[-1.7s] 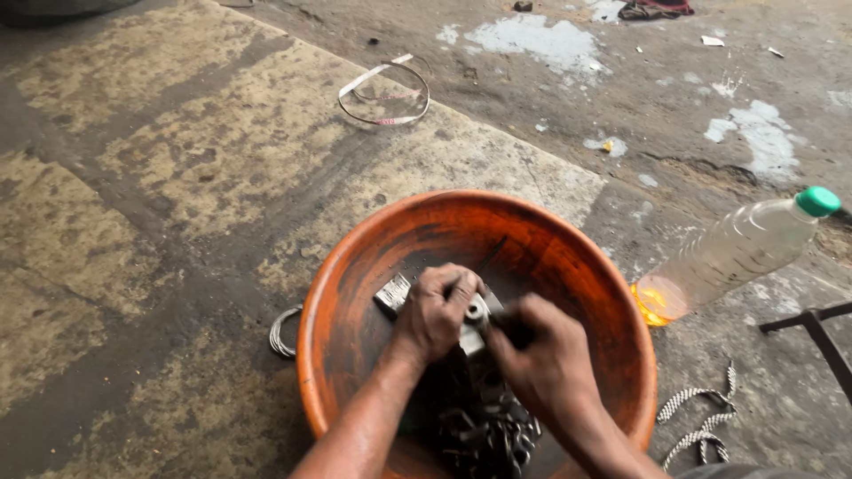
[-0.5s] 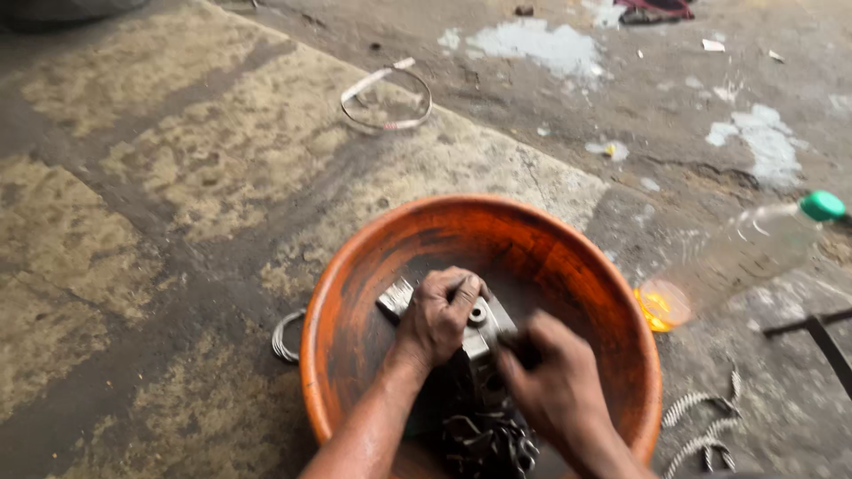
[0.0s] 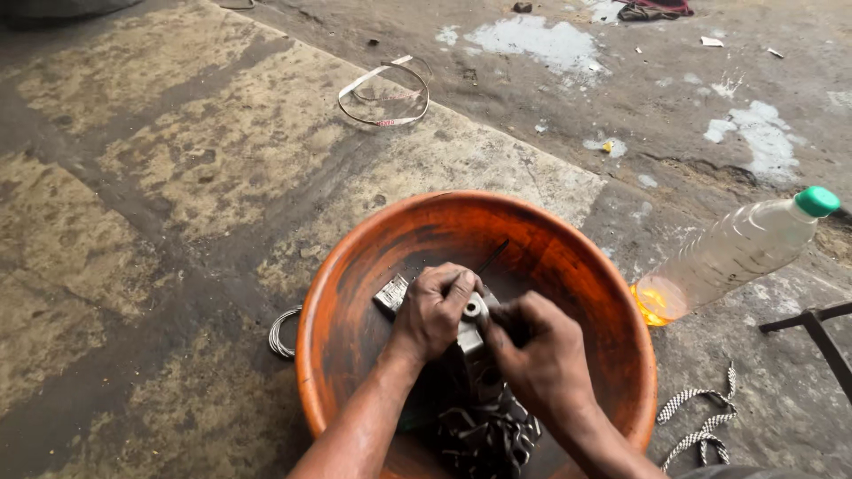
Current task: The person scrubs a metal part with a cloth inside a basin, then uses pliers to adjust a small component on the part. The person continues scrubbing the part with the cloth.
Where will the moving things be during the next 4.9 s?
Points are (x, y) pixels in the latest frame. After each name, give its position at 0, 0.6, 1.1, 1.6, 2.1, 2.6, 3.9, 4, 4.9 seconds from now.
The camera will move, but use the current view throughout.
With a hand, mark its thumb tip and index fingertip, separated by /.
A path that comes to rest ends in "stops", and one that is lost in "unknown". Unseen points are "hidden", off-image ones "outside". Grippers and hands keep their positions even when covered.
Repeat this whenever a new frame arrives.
black cloth with white stripes: (489, 435) (489, 435) (489, 435) (489, 435) (489, 435) (489, 435) (489, 435) (489, 435) (493, 330)
small dark abrasive piece: (507, 323) (500, 319) (492, 313) (504, 326) (505, 339) (501, 333) (572, 314) hidden hidden
left hand: (474, 275)/(480, 291) (472, 270)/(475, 287) (467, 274)/(473, 292) (468, 268)/(472, 286) (469, 263)/(473, 278) (467, 267)/(473, 286) (456, 270)/(463, 289) stops
right hand: (492, 330)/(507, 327) (490, 334)/(508, 330) (482, 327)/(494, 320) (484, 328)/(496, 323) (491, 329)/(510, 329) (488, 337)/(502, 333) (569, 325)/(563, 316) (536, 381)/(535, 375) (498, 368)/(482, 334)

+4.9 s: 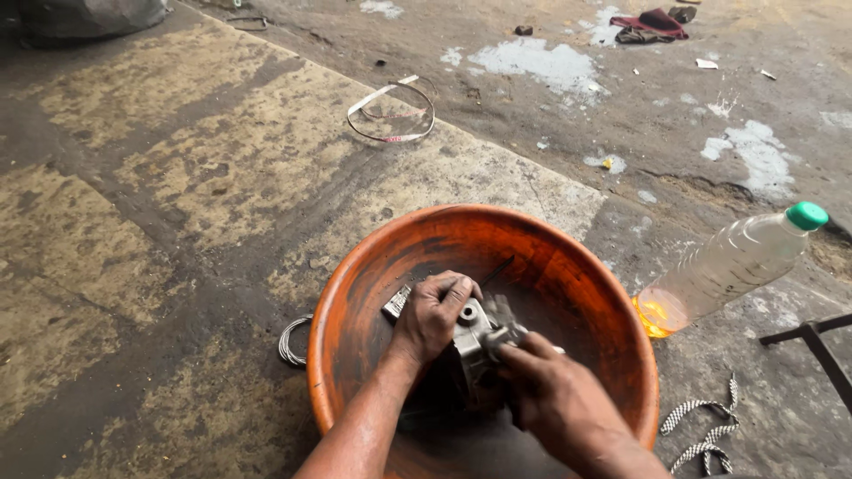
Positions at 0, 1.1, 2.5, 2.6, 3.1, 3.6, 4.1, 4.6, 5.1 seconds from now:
grey metal engine part: (473, 346) (468, 309) (458, 334) (464, 326) (451, 313) (462, 346) (458, 349) stops
black cloth with white stripes: (503, 339) (523, 331) (522, 364) (523, 362) (526, 355) (531, 418) stops
small dark abrasive piece: hidden hidden (578, 346) (578, 346) (554, 339) (531, 333) (510, 327) (493, 330) (490, 326)
left hand: (470, 279)/(478, 298) (457, 263)/(450, 287) (437, 282)/(442, 295) (433, 276)/(434, 286) (476, 323)/(456, 330) (445, 312)/(461, 336) (442, 309)/(456, 329) (434, 301)/(449, 331) (435, 302)/(442, 333)
right hand: (508, 377)/(492, 344) (497, 373)/(485, 330) (503, 378)/(498, 348) (499, 401)/(496, 346) (537, 371)/(517, 353) (582, 361)/(548, 349) (504, 338)/(496, 331) (496, 331)/(489, 321) (488, 329)/(490, 322)

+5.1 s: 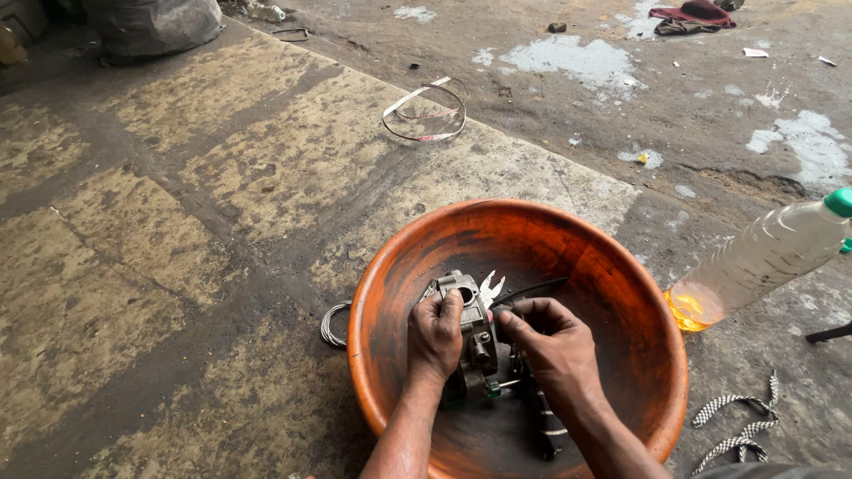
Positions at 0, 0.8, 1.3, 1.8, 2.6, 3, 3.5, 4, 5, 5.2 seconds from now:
black cloth with white stripes: (541, 406) (541, 406) (541, 406) (541, 406) (489, 268) (540, 392) (473, 284) (533, 417) stops
small dark abrasive piece: (507, 313) (496, 305) (497, 293) (552, 310) (557, 322) (557, 322) (557, 322) (544, 291) (505, 294) (510, 290)
left hand: (454, 289)/(461, 320) (461, 292)/(468, 309) (463, 290)/(471, 312) (458, 288)/(462, 311) (454, 285)/(457, 299) (456, 286)/(469, 306) (459, 285)/(462, 300) (461, 285)/(476, 302) (478, 286)/(482, 306) (485, 289)/(485, 315)
right hand: (505, 315)/(508, 310) (489, 308)/(494, 307) (487, 291)/(492, 288) (549, 304)/(545, 297) (489, 320)/(480, 304) (559, 359)/(556, 358) (490, 309)/(482, 294) (528, 296)/(544, 300) (517, 306)/(503, 287) (520, 299)/(512, 283)

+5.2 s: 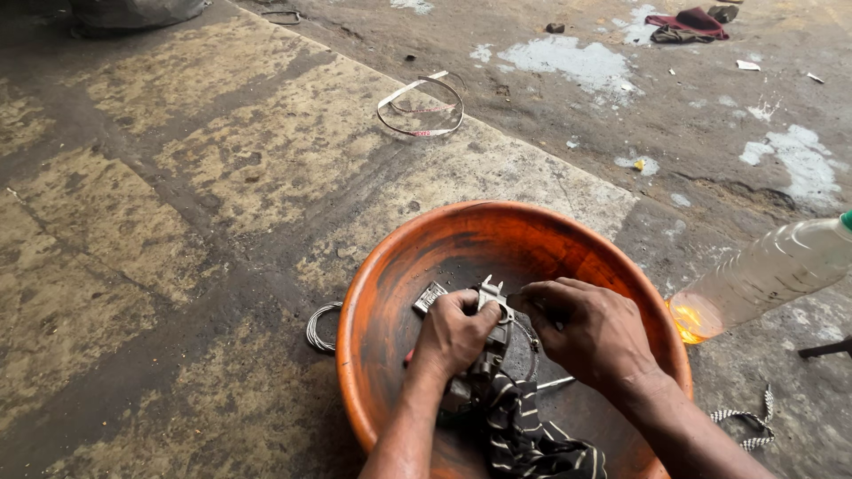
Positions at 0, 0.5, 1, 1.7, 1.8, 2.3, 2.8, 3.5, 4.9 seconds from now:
grey metal engine part: (489, 342) (473, 346) (464, 345) stops
small dark abrasive piece: (522, 305) (528, 314) (499, 344) (496, 331) (496, 332) (495, 340) (499, 325) stops
left hand: (491, 300)/(489, 327) (467, 306)/(480, 315) (458, 305)/(471, 314) (459, 309)/(474, 315) (458, 307)/(471, 313) (456, 302)/(469, 307) (458, 304)/(468, 312) stops
right hand: (529, 314)/(521, 296) (546, 324)/(533, 301) (498, 355)/(493, 331) (492, 337)/(488, 326) (492, 341)/(490, 333) (494, 348)/(489, 338) (495, 334)/(491, 322) (493, 334)/(491, 323) (491, 340)/(487, 329)

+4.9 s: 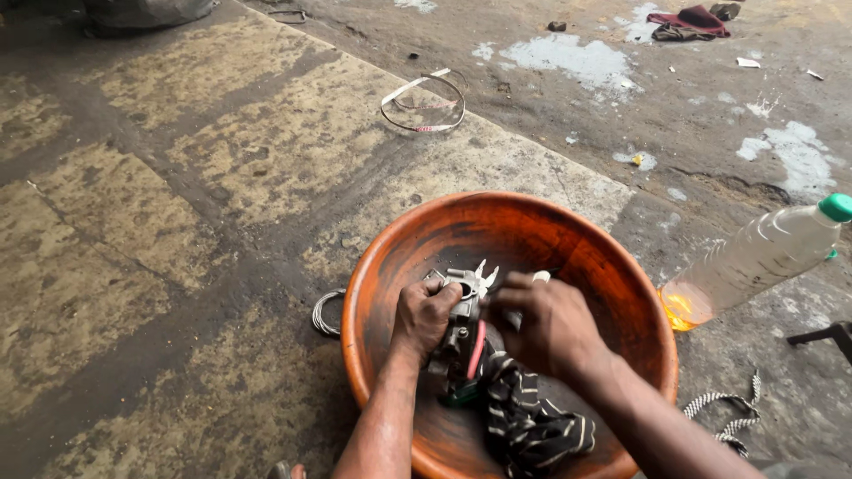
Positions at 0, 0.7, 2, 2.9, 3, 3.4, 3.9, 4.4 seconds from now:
grey metal engine part: (461, 326) (461, 325) (465, 319) (457, 323) (459, 327) (478, 335) stops
small dark abrasive piece: (493, 310) (493, 302) (509, 310) (489, 334) (504, 313) (504, 308) (505, 321) (511, 325)
left hand: (457, 289)/(463, 305) (460, 290)/(466, 305) (461, 293)/(464, 296) (454, 287)/(459, 301) (455, 287)/(458, 292) (473, 296)/(473, 316) stops
right hand: (486, 324)/(483, 314) (490, 315)/(493, 307) (502, 318)/(503, 308) (485, 339)/(490, 336) (502, 315)/(511, 317) (507, 306)/(507, 301) (506, 314)/(509, 317) (504, 325)/(505, 319)

